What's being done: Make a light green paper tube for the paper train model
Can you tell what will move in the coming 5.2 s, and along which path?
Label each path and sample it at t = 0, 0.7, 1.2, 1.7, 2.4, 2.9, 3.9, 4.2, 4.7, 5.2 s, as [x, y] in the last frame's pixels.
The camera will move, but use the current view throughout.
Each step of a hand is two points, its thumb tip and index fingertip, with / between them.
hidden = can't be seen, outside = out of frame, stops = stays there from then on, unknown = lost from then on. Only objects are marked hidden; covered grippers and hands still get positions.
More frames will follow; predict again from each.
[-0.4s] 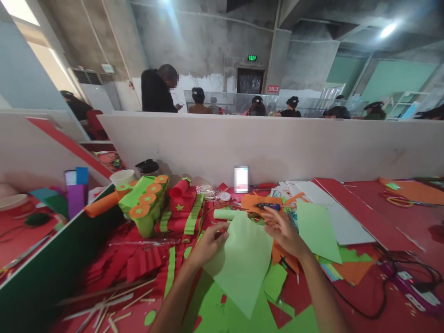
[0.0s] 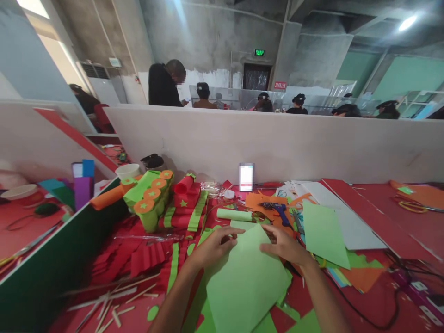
light green paper sheet: [246, 279] [258, 237] [255, 250] [249, 281] [258, 239] [253, 255] [247, 251] [249, 256] [251, 258] [249, 261]
left hand: [237, 241]/[245, 234] [233, 234]/[232, 225] [230, 232]/[231, 235] [235, 240]/[234, 238] [232, 242]/[228, 234] [225, 230]/[224, 223] [224, 225]/[221, 215] [224, 227]/[222, 216] [226, 227]/[224, 218] [227, 227]/[224, 220]
right hand: [260, 248]/[254, 229] [277, 220]/[274, 214] [277, 237]/[269, 226] [256, 244]/[251, 235] [278, 221]/[277, 216] [269, 228]/[266, 224] [267, 226]/[264, 220] [264, 228]/[264, 217] [264, 228]/[263, 218] [265, 232]/[261, 222]

